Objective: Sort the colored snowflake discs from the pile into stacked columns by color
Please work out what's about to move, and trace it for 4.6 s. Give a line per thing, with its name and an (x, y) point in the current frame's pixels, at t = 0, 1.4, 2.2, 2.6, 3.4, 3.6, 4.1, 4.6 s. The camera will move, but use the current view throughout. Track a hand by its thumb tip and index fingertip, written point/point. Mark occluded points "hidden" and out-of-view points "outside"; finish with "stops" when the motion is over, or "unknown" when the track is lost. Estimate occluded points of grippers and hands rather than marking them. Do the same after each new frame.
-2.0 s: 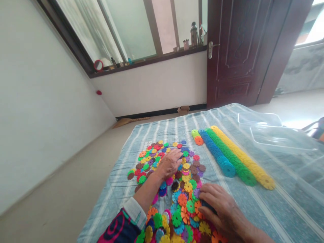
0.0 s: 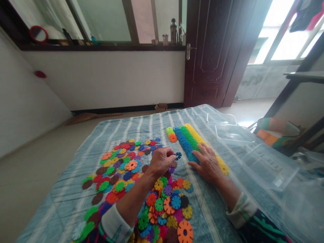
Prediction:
dark blue snowflake disc: (178, 156) (190, 155) hidden hidden hidden hidden hidden hidden
pile of mixed-color snowflake discs: (142, 186) (142, 186) (142, 186) (142, 186) (126, 225) (126, 226) (125, 223) (136, 215)
left hand: (174, 156)/(174, 159) (186, 154)/(190, 158) (173, 167)/(176, 171) (132, 183)/(136, 185) (129, 184)/(133, 175) (128, 184)/(129, 173) (154, 182)/(160, 175) (142, 169)/(146, 167)
right hand: (190, 162)/(192, 154) (192, 163)/(193, 154) (192, 164)/(193, 154) (195, 165)/(194, 155) (185, 207)/(181, 195) (184, 204)/(181, 192) (184, 200)/(180, 193) (183, 199)/(180, 194)

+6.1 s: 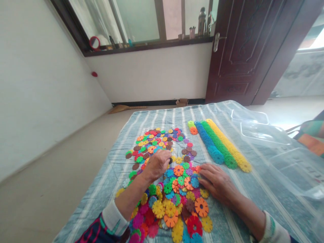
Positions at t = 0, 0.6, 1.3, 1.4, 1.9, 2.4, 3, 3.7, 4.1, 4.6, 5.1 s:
left hand: (169, 160)/(174, 161) (174, 169)/(177, 169) (173, 173)/(178, 174) (172, 172)/(176, 174) (187, 192)/(190, 189) (168, 172)/(173, 173) (152, 162)/(158, 157) (137, 161)/(141, 159) stops
right hand: (200, 179)/(198, 175) (201, 179)/(198, 175) (201, 180)/(198, 176) (201, 180)/(198, 176) (201, 180)/(199, 177) (201, 180)/(199, 177) (201, 181)/(198, 177) (193, 185)/(189, 183) (193, 190)/(189, 191) (180, 162)/(176, 162) (175, 178)/(174, 181)

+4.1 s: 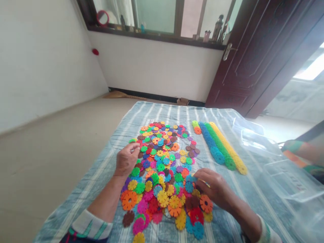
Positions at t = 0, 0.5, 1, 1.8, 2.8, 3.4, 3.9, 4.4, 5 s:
right hand: (197, 183)/(192, 183) (184, 156)/(180, 156) (179, 171)/(177, 173) (159, 190)/(159, 192) (181, 158)/(178, 156) (174, 177)/(174, 177) (174, 190)/(172, 183) (177, 183)/(175, 177) (179, 190)/(173, 183)

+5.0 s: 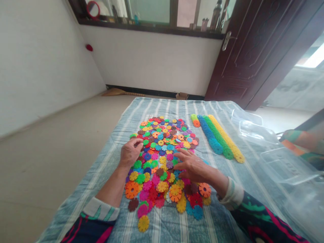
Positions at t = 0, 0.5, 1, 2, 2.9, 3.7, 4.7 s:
light blue snowflake disc: hidden hidden (181, 147) (219, 146) (218, 149) (219, 153) (219, 153)
right hand: (179, 179)/(173, 172) (178, 164)/(178, 164) (182, 170)/(178, 162) (216, 144)/(214, 148) (220, 145)/(216, 145) (199, 221)/(187, 189) (194, 188)/(191, 174)

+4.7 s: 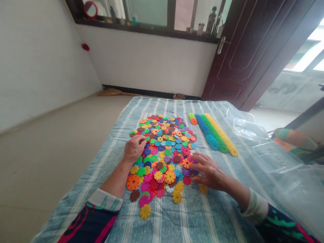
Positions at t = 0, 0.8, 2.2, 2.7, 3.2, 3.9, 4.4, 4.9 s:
pile of mixed-color snowflake discs: (162, 157) (162, 152) (165, 148) (169, 147) (168, 148) (165, 147) (164, 146) (162, 142)
left hand: (145, 141)/(146, 140) (144, 140)/(146, 140) (143, 139)/(143, 139) (141, 139)/(141, 139) (141, 138)/(140, 139) (135, 151)/(128, 154) (135, 163)/(131, 159) (142, 161)/(141, 158)
right hand: (192, 180)/(189, 167) (160, 192)/(157, 178) (153, 175)/(152, 175) (147, 166)/(147, 165) (158, 194)/(158, 187) (177, 160)/(174, 161) (185, 152)/(187, 152) (174, 157)/(174, 157)

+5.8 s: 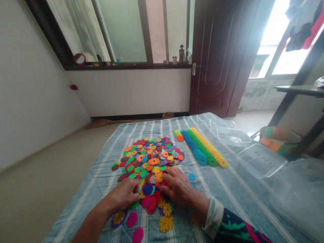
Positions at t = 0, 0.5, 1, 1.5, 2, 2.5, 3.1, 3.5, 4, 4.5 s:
pile of mixed-color snowflake discs: (150, 170) (150, 169) (151, 169) (152, 170) (153, 170) (153, 171) (153, 172) (154, 175) stops
left hand: (135, 198)/(133, 197) (139, 195)/(136, 195) (141, 192)/(140, 193) (144, 188)/(143, 192) (127, 169)/(125, 170) unknown
right hand: (160, 188)/(162, 183) (162, 187)/(163, 186) (162, 186)/(164, 187) (168, 175)/(168, 173) (171, 174)/(171, 170) (170, 176)/(171, 174) (170, 176)/(170, 173) (172, 177)/(170, 175) (172, 179)/(171, 176) (172, 180)/(171, 175)

